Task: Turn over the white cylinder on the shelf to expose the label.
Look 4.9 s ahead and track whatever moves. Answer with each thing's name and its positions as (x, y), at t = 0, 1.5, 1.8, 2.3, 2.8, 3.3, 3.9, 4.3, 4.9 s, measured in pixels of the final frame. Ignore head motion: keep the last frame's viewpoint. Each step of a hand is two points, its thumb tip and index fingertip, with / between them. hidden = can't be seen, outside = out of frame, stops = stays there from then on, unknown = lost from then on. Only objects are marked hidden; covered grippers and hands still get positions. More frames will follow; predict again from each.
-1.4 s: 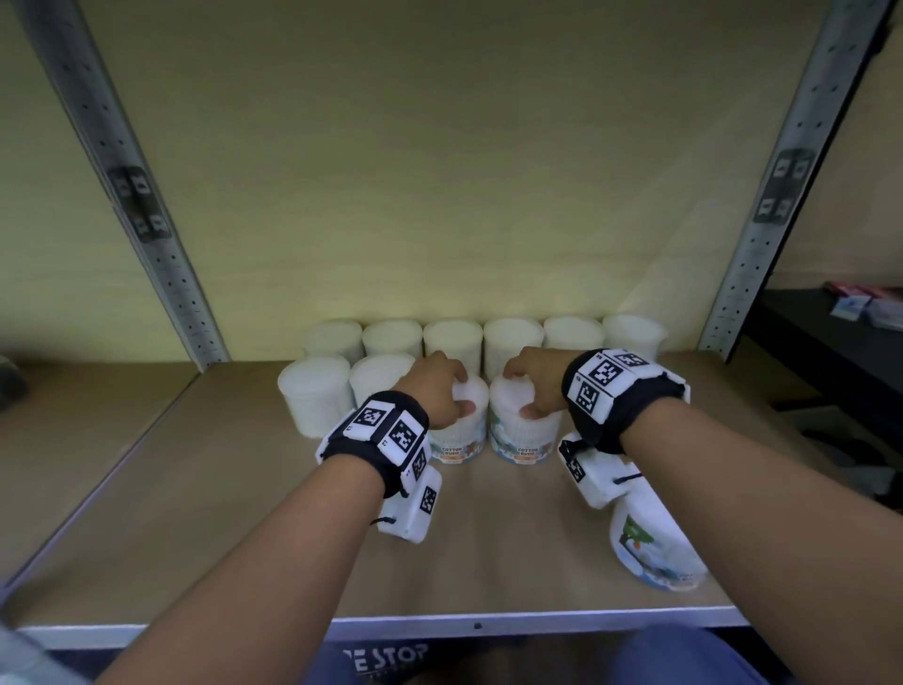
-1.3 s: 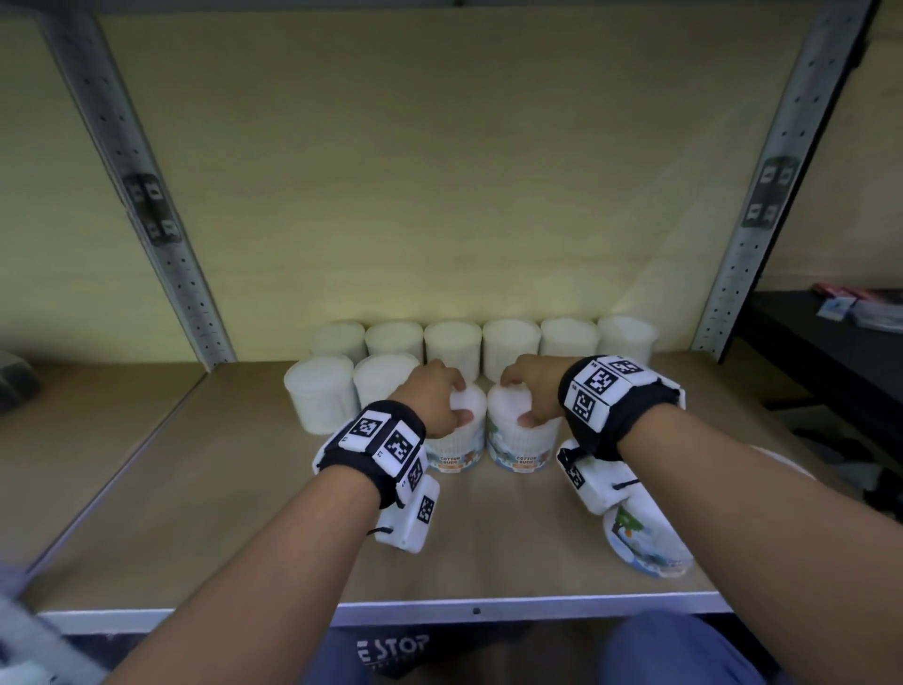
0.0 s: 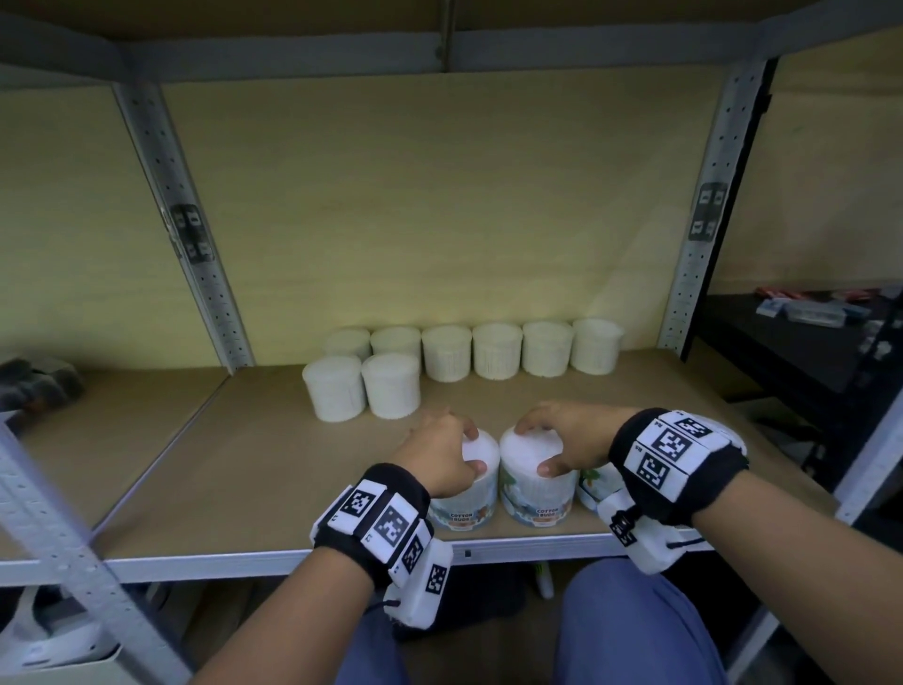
white cylindrical tub with label: (536, 483) (435, 421) stops
left hand: (485, 462)/(474, 429) (348, 363)/(339, 347) (349, 368)/(342, 352) stops
right hand: (536, 469)/(516, 425) (374, 369)/(383, 350) (373, 375)/(382, 352) (383, 377)/(377, 353) (371, 375)/(385, 355) (389, 376)/(371, 356) (377, 376)/(377, 351) stops

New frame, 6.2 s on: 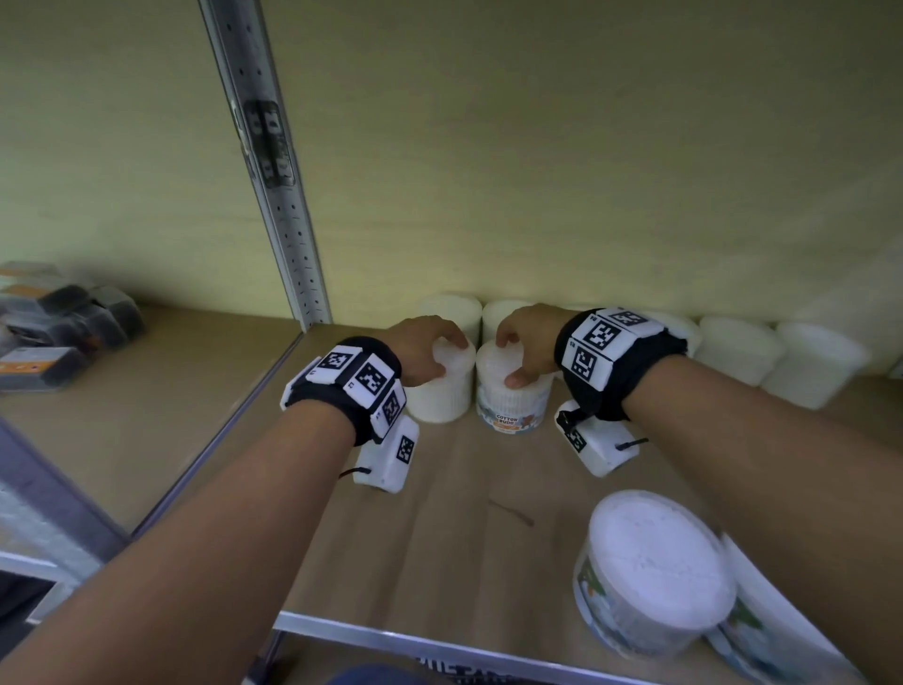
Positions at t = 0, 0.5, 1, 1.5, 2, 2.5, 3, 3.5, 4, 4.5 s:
white cylindrical tub with label: (442, 384) (444, 384) (442, 385) (445, 385) (443, 384) (446, 385) (441, 384) (439, 386) (435, 395) (396, 459)
white cylindrical tub with label: (512, 390) (512, 389) (511, 390) (511, 389) (511, 390) (509, 389) (509, 390) (509, 390) (506, 400) (484, 465)
left hand: (439, 367)/(462, 342) (458, 356)/(438, 335) (430, 358)/(463, 339) (464, 358)/(442, 334) (428, 362)/(462, 340) (469, 356)/(438, 334) (443, 365)/(456, 333) (446, 363)/(452, 334) (442, 374)/(449, 345) (399, 445)/(413, 408)
right hand: (501, 378)/(500, 333) (496, 373)/(513, 337) (493, 375)/(510, 342) (509, 371)/(506, 335) (495, 368)/(511, 361) (502, 375)/(509, 348) (494, 376)/(507, 344) (496, 373)/(504, 337) (503, 391)/(506, 355) (471, 480)/(472, 403)

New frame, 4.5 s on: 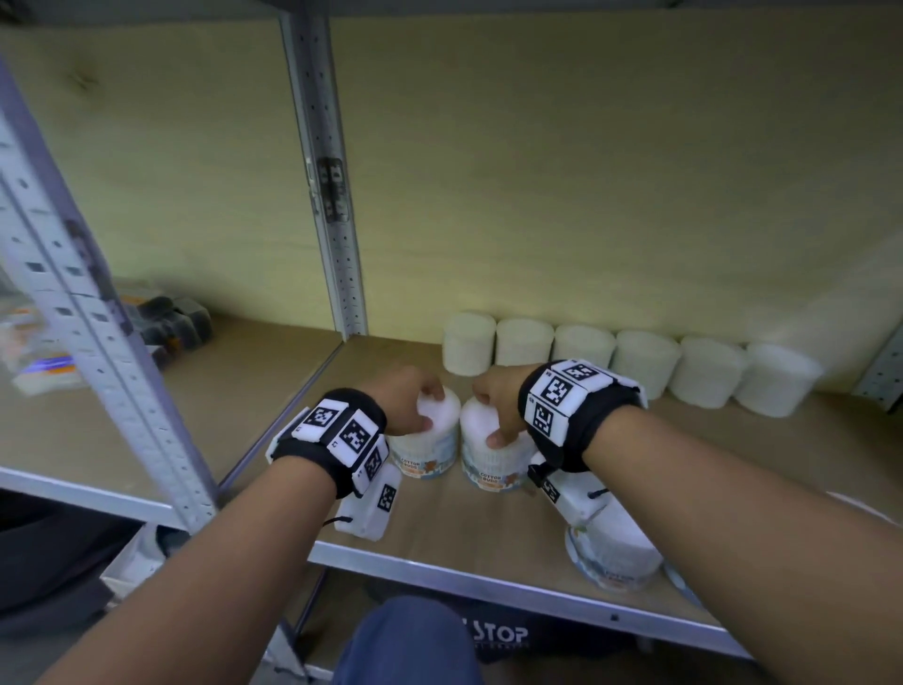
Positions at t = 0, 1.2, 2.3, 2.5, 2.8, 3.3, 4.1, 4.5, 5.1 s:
white cylindrical tub with label: (425, 438) (436, 495) (433, 438) hidden hidden hidden hidden hidden hidden
white cylindrical tub with label: (495, 448) (525, 517) hidden hidden hidden hidden hidden hidden hidden
left hand: (430, 421)/(440, 395) (456, 462)/(468, 433) (739, 354)/(723, 333) (748, 354)/(731, 332) (744, 360)/(719, 335) (739, 362)/(717, 340) stops
right hand: (484, 457)/(486, 398) (517, 499)/(507, 447) (797, 365)/(798, 355) (796, 358)/(799, 348) (776, 352)/(787, 342) (775, 359)/(782, 343) (767, 360)/(784, 342) (792, 366)/(772, 343) (769, 357)/(782, 343)

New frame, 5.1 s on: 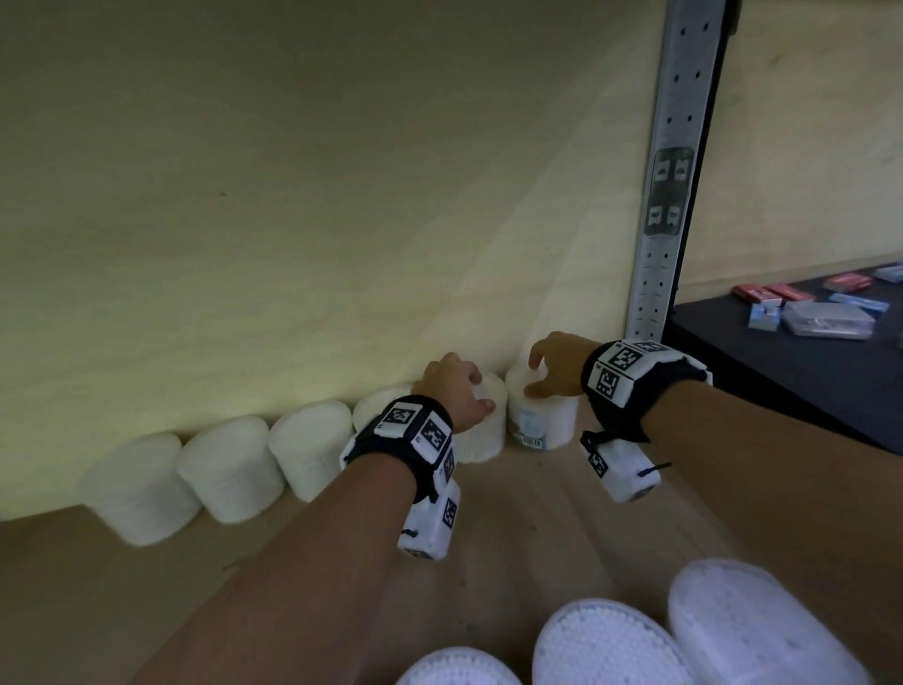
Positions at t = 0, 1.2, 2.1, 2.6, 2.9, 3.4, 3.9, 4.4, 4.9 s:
white cylindrical tub with label: (480, 424) (481, 423) (480, 424) (475, 424) (480, 425) (477, 425) (484, 425) (482, 424) (493, 448)
white cylindrical tub with label: (542, 411) (541, 407) (541, 408) (540, 408) (541, 409) (541, 408) (542, 407) (541, 407) (556, 433)
left hand: (492, 400)/(475, 378) (493, 401)/(475, 379) (489, 402)/(479, 376) (457, 399)/(489, 389) (496, 395)/(468, 378) (463, 401)/(497, 379) (494, 391)/(463, 376) (471, 390)/(477, 368) (500, 417)/(478, 390)
right hand: (521, 383)/(535, 358) (545, 385)/(526, 364) (530, 387)/(529, 357) (530, 388)/(528, 357) (529, 390)/(529, 359) (531, 387)/(529, 357) (531, 386)/(530, 356) (531, 388)/(529, 358) (550, 416)/(549, 378)

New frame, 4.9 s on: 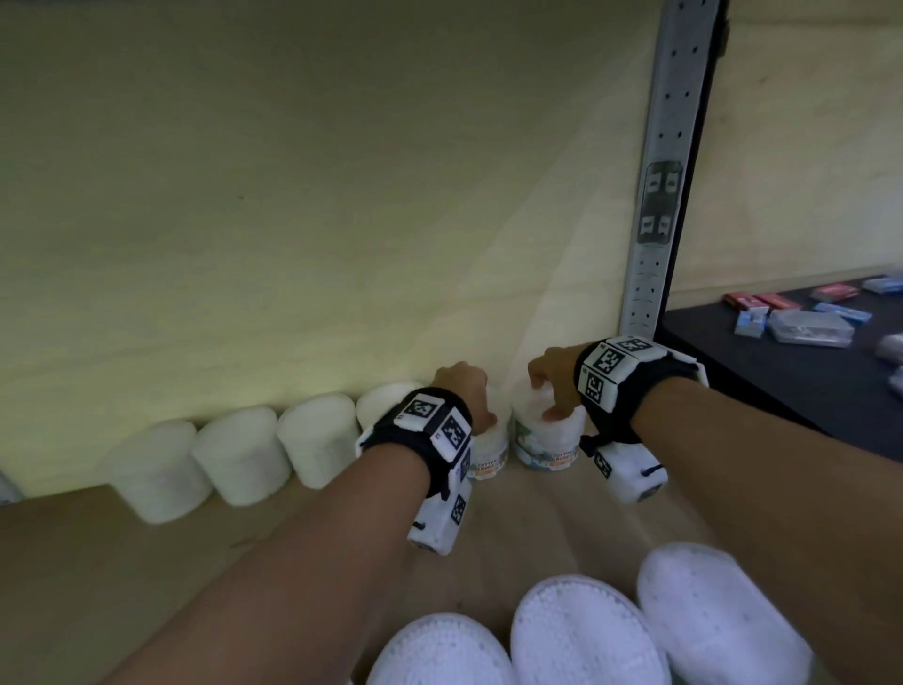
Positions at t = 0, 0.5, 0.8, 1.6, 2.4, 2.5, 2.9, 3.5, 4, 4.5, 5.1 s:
white cylindrical tub with label: (487, 442) (522, 514) (538, 522) (516, 552) stops
white cylindrical tub with label: (547, 429) (592, 495) (605, 505) (602, 509) hidden hidden hidden hidden hidden hidden hidden
white cylindrical tub with label: (381, 404) (381, 404) (381, 404) (381, 404) (381, 404) (370, 433) stops
left hand: (495, 412)/(474, 387) (531, 495)/(503, 458) (531, 537)/(522, 473) (431, 477)/(424, 451) (329, 417)/(323, 392) (331, 422)/(325, 396) (332, 422)/(327, 398) stops
right hand: (542, 413)/(543, 378) (579, 493)/(585, 441) (586, 514)/(600, 467) (535, 461)/(529, 439) (375, 410)/(391, 388) (372, 415)/(390, 389) (377, 418)/(390, 388) (374, 404)/(380, 382) (388, 416)/(382, 388) (371, 410)/(399, 380) (397, 397)/(375, 384)

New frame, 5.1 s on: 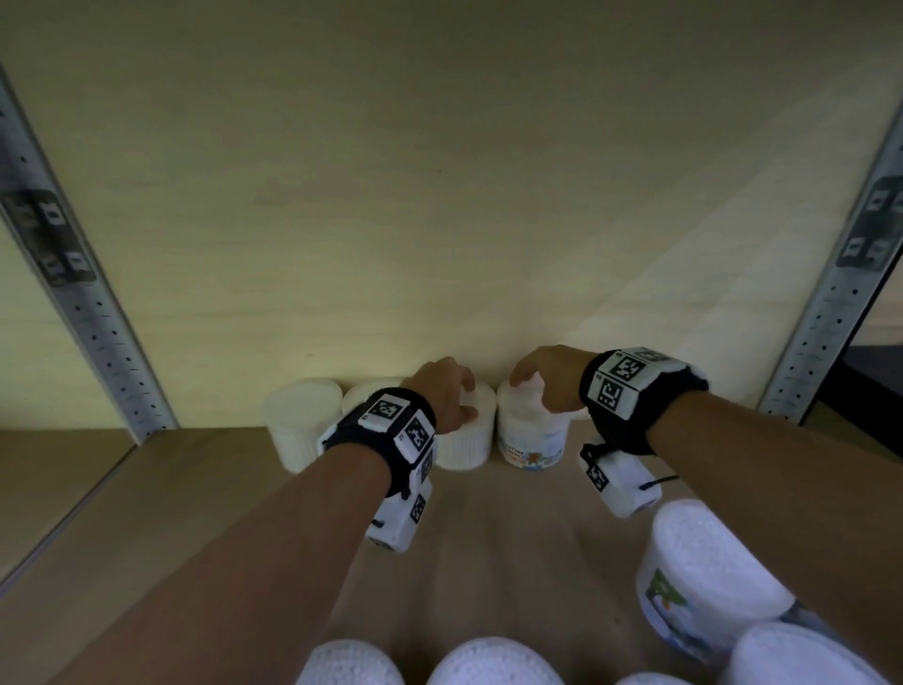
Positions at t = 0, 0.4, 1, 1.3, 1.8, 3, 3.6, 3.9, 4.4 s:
left hand: (475, 410)/(468, 386) (475, 410)/(470, 387) (475, 411)/(470, 387) (475, 411)/(470, 385) (437, 401)/(483, 396) (489, 399)/(462, 378) (456, 410)/(481, 385) (486, 401)/(464, 378) (480, 410)/(471, 379)
right hand: (545, 393)/(515, 375) (509, 408)/(531, 381) (527, 407)/(520, 369) (525, 414)/(526, 373) (530, 416)/(528, 376) (529, 425)/(534, 392) (523, 428)/(532, 397) (527, 427)/(533, 393) (531, 424)/(532, 390)

